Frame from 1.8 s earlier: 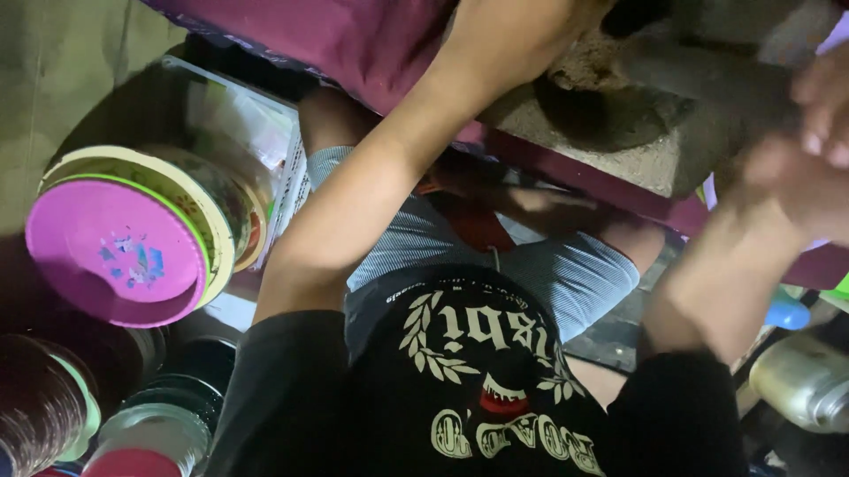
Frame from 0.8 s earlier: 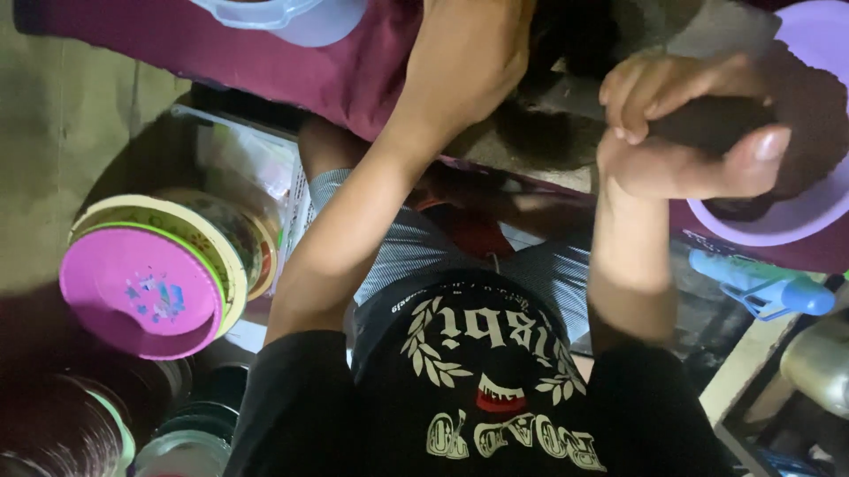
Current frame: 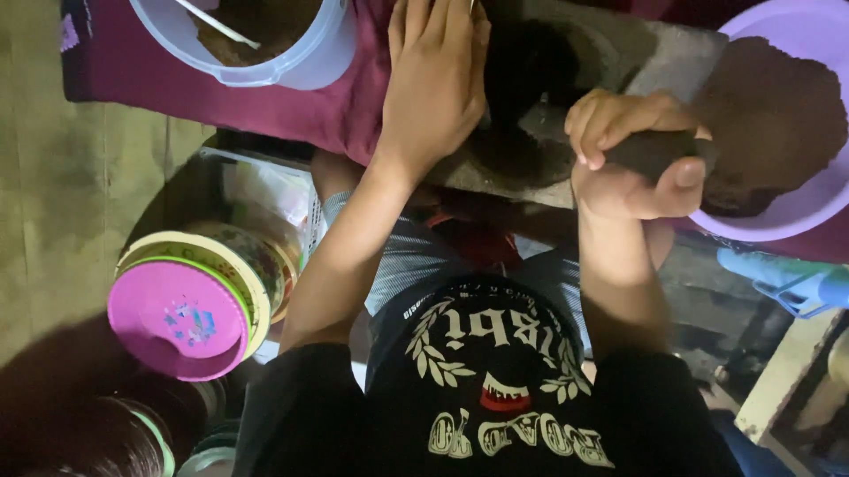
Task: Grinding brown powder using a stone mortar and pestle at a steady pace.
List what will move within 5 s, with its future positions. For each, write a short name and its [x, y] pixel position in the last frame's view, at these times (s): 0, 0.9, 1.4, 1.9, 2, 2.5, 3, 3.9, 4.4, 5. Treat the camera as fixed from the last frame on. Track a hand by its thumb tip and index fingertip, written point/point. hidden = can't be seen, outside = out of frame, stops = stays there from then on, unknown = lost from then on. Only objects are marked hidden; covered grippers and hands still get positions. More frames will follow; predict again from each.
dark stone pestle: [613, 140] [631, 154] [625, 103] [592, 93] [601, 85] [657, 146] [633, 134] [705, 184] [655, 144] [626, 143]
thin metal spoon: [480, 66] [483, 62] [484, 61] [487, 54] [488, 53] [491, 45] [489, 52] [473, 43] [479, 32] [488, 19]
left hand: [477, 34]/[481, 22] [492, 20]/[488, 8] [489, 6]/outside [494, 14]/[497, 4] [489, 24]/[497, 5] [495, 28]/[489, 10] [493, 18]/outside outside [503, 2]/[473, 13] [526, 13]/outside
right hand: [687, 171]/[602, 157] [747, 216]/[644, 176] [719, 104]/[624, 106] [664, 106]/[593, 93] [661, 80]/[590, 81] [802, 271]/[719, 175] [695, 170]/[623, 148] [745, 189]/[654, 220] [698, 145]/[618, 166] [691, 150]/[629, 168]

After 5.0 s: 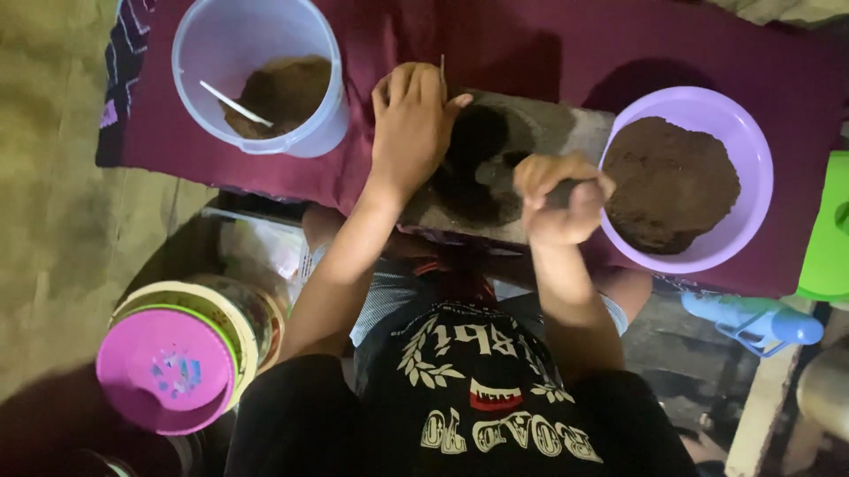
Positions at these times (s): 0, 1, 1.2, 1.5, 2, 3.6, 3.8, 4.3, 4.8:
dark stone pestle: [541, 186] [531, 187] [549, 215] [542, 211] [534, 210] [530, 193] [543, 205] [529, 181] [525, 184]
right hand: [584, 188]/[546, 203] [590, 191]/[553, 203] [632, 246]/[581, 243] [611, 240]/[568, 238] [596, 247]/[554, 248] [587, 216]/[542, 221] [623, 267]/[571, 254] [572, 198]/[537, 199] [554, 188]/[525, 195]

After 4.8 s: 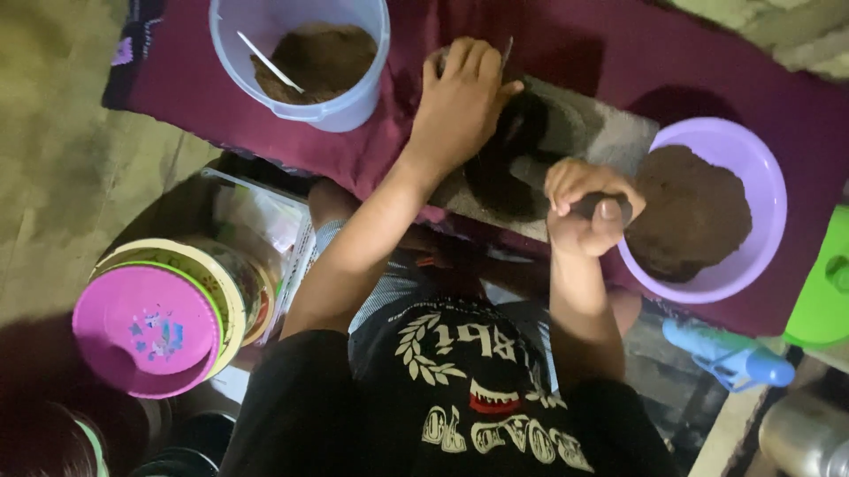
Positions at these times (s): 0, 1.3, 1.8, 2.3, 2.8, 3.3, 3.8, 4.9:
dark stone pestle: [568, 188] [600, 211] [561, 177] [554, 160] [587, 219] [552, 196] [555, 202] [583, 230]
left hand: [518, 81]/[491, 67] [518, 80]/[491, 65] [516, 77]/[493, 60] [514, 73]/[497, 72] [516, 70]/[497, 71] [514, 68]/[498, 70] [515, 69]/[498, 68] [517, 62]/[493, 78]
right hand: [600, 197]/[564, 200] [677, 269]/[607, 258] [622, 189]/[575, 200] [586, 157]/[550, 169] [680, 306]/[609, 275] [579, 216]/[549, 218] [581, 224]/[548, 218] [608, 251]/[564, 233]

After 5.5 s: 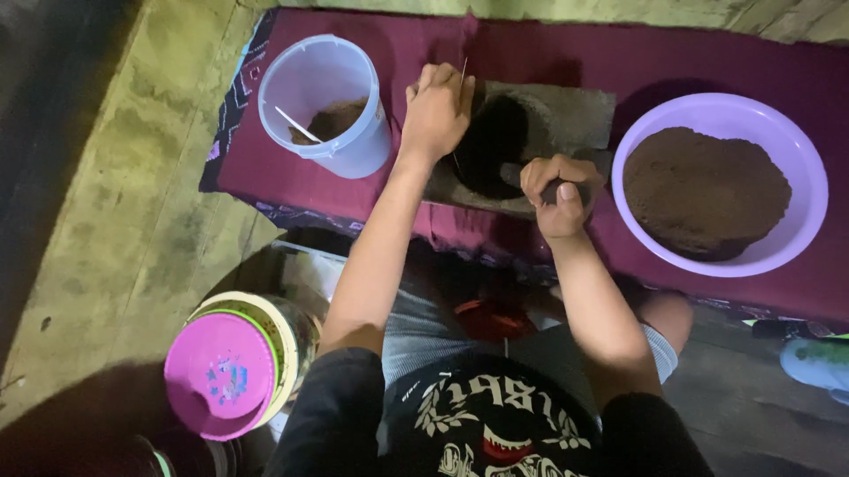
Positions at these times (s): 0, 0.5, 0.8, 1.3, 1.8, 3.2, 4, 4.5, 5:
dark stone pestle: [539, 183] [536, 173] [537, 168] [536, 164] [527, 162] [515, 160] [521, 170] [521, 169] [539, 177]
right hand: [559, 186]/[535, 196] [565, 174]/[538, 185] [564, 171]/[537, 184] [565, 166]/[539, 180] [564, 169]/[535, 182] [544, 148]/[523, 171] [568, 167]/[540, 183] [556, 167]/[533, 186] [581, 170]/[550, 184]

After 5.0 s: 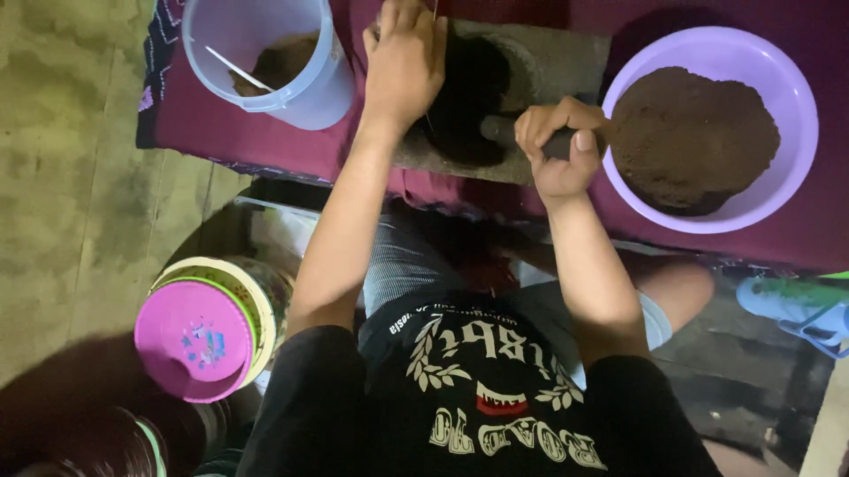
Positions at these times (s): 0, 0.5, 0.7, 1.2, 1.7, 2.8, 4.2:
dark stone pestle: [531, 138] [533, 134] [539, 120] [563, 56] [537, 112] [550, 94] [495, 117]
thin metal spoon: [431, 61] [432, 56] [431, 65] [435, 53] [430, 80] [434, 55] hidden
left hand: [443, 24]/[431, 30] [452, 25]/[434, 24] [468, 41]/[433, 24] [469, 37]/[428, 42] [466, 50]/[431, 28] [467, 31]/[433, 26] [470, 27]/[438, 37]
right hand: [580, 133]/[542, 145] [584, 128]/[545, 142] [583, 121]/[540, 140] [614, 76]/[554, 110] [592, 114]/[547, 137] [617, 49]/[568, 90] [533, 96]/[512, 124]

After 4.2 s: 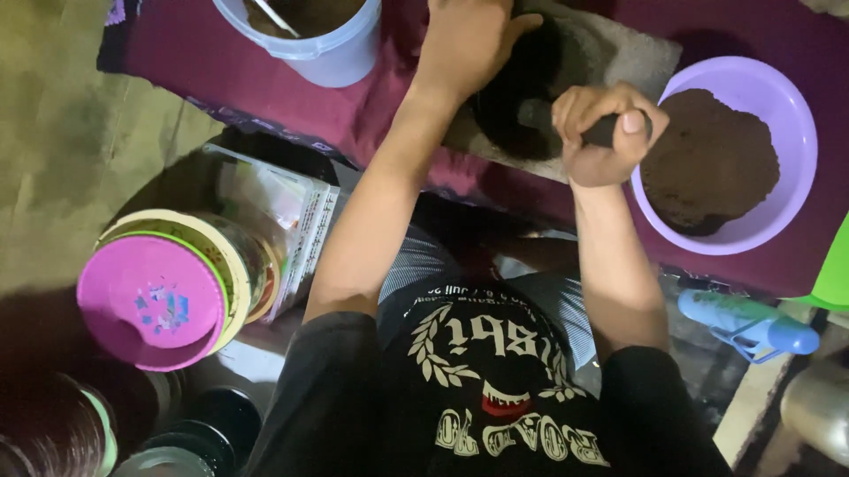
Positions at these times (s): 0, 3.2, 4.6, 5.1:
dark stone pestle: [570, 123] [594, 134] [577, 144] [592, 161]
right hand: [626, 112]/[582, 133] [644, 136]/[592, 146] [629, 156]/[583, 157] [645, 191]/[601, 182]

